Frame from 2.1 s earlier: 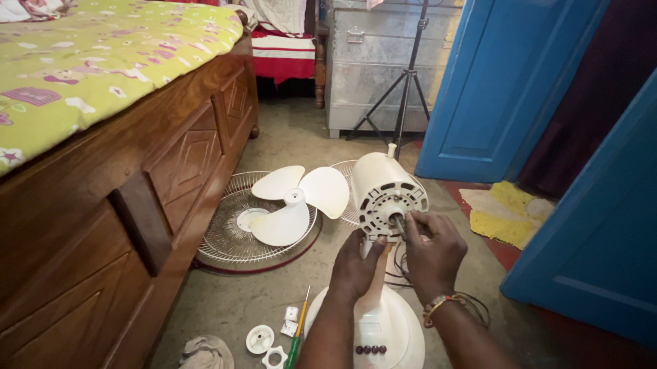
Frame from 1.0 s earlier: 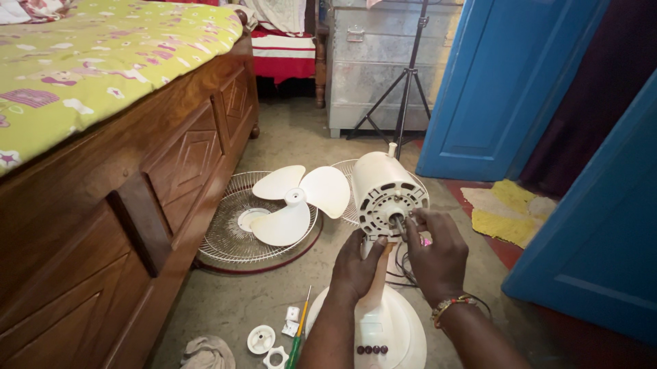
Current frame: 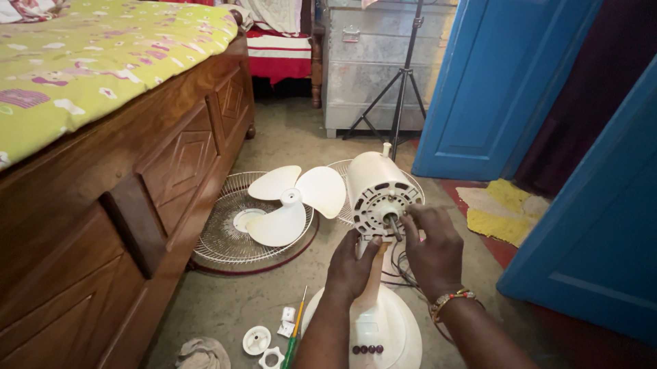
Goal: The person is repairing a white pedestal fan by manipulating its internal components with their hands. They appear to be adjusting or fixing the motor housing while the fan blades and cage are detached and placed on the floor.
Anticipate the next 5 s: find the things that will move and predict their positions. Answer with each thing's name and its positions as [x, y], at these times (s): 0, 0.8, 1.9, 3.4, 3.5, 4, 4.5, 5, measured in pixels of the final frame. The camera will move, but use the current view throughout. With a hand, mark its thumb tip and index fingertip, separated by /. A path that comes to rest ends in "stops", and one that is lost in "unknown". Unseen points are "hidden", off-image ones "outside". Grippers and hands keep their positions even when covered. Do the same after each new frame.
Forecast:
left hand: [379, 239]/[365, 231] [379, 240]/[363, 232] [356, 258]/[348, 240] [294, 325]/[292, 324] [304, 318]/[302, 316] [350, 299]/[346, 294] [352, 242]/[358, 191] [380, 229]/[425, 174]
right hand: [404, 218]/[410, 213] [405, 221]/[412, 214] [405, 218]/[409, 215] outside/[354, 364] [354, 359]/[356, 355] [356, 300]/[352, 300] [378, 275]/[378, 268] [387, 262]/[377, 257]

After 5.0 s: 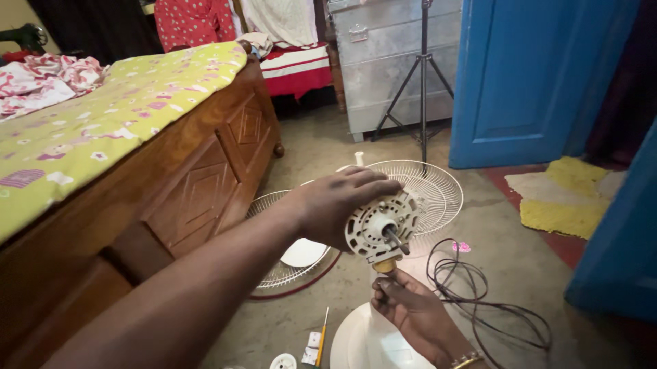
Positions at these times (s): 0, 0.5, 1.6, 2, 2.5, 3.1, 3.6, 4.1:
left hand: [361, 253]/[402, 186] [365, 265]/[403, 194] [353, 268]/[403, 192] stops
right hand: [388, 284]/[378, 278] [387, 299]/[382, 291] [382, 252]/[388, 246] [382, 251]/[386, 244] [381, 246]/[382, 250] [379, 250]/[385, 245] [381, 241]/[377, 250] [380, 246]/[379, 250]

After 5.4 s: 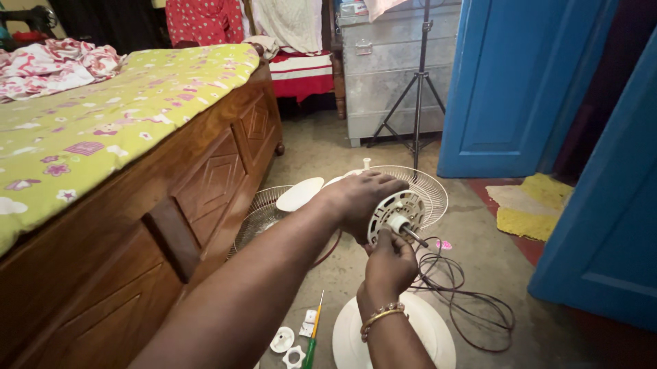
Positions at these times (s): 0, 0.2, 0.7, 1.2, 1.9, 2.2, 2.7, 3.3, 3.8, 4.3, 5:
left hand: [367, 251]/[406, 184] [366, 251]/[406, 184] [361, 250]/[403, 182] [357, 247]/[404, 182] [357, 246]/[401, 183] [358, 245]/[401, 183] [375, 250]/[387, 194] [381, 227]/[384, 220] [383, 228]/[382, 223] [383, 227]/[379, 220] [381, 228]/[375, 225]
right hand: [383, 229]/[382, 232] [384, 228]/[383, 231] [382, 228]/[381, 231] [386, 226]/[381, 234] [383, 235]/[388, 228] [383, 233]/[388, 227] [403, 254]/[426, 225] [391, 270]/[413, 227] [390, 272]/[413, 222] [389, 276]/[420, 223] [394, 282]/[415, 224]

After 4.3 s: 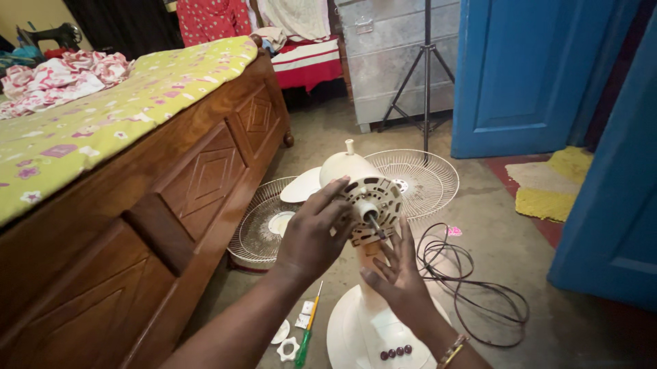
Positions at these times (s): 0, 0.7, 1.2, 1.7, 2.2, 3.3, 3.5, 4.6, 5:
right hand: [364, 273]/[404, 216] [367, 280]/[399, 216] [369, 279]/[401, 217] [368, 277]/[400, 219] [371, 275]/[403, 220] [379, 271]/[402, 219] stops

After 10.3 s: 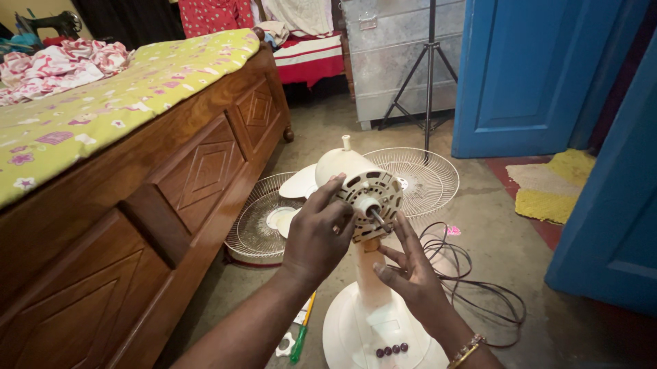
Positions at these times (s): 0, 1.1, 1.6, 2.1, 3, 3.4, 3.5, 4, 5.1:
left hand: [354, 217]/[349, 214] [355, 220]/[350, 213] [354, 221]/[351, 211] [354, 219]/[352, 209] [357, 217]/[350, 213] [355, 218]/[353, 211] [355, 217]/[351, 211] [358, 215]/[356, 202] [375, 197]/[379, 186]

